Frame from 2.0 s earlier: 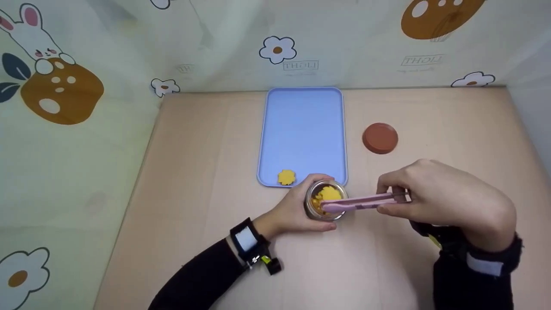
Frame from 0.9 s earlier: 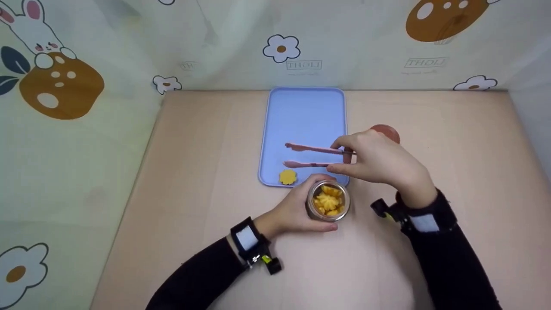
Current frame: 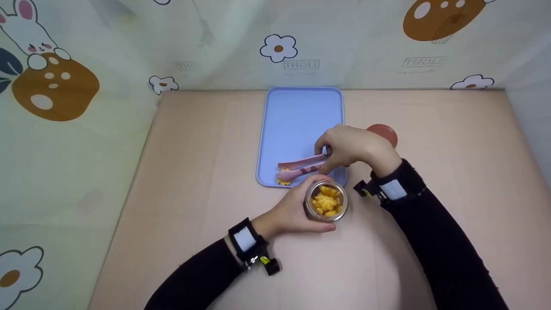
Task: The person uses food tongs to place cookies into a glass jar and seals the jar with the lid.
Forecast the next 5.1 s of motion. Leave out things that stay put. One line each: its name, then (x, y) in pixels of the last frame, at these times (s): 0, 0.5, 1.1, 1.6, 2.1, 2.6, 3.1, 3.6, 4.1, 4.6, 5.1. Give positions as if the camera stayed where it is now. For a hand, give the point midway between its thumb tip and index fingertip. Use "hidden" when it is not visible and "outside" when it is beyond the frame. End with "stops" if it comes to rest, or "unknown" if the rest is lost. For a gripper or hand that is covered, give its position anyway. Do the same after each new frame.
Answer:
pink food tongs: (310, 165) (315, 163) (329, 144) (371, 152) (378, 174) (372, 187) (368, 192) (367, 192) (366, 193) (365, 161) (343, 130)
yellow flower-shaped cookie: (284, 177) (285, 178) (289, 150) (323, 154) (326, 181) (326, 197) (324, 203) stops
right hand: (318, 171) (326, 168) (336, 154) (381, 165) (391, 185) (388, 197) (383, 202) (376, 201) (379, 203) (376, 174) (346, 141)

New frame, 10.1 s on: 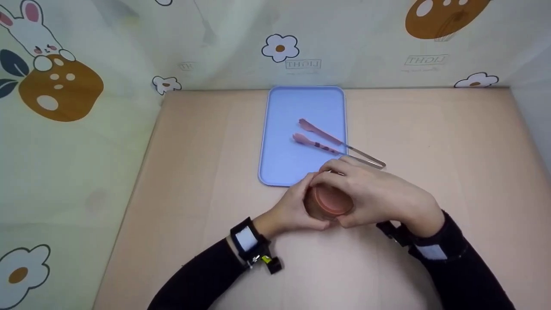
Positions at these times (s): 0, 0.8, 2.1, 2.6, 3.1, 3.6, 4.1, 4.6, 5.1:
round reddish-brown jar lid: (331, 198) (331, 204) (329, 206) (328, 209) (330, 205) (331, 208) stops
left hand: (327, 202) (327, 210) stops
right hand: (322, 206) (319, 213) (320, 212) (315, 217) (322, 208) (323, 213) (319, 207) (318, 208) (317, 214)

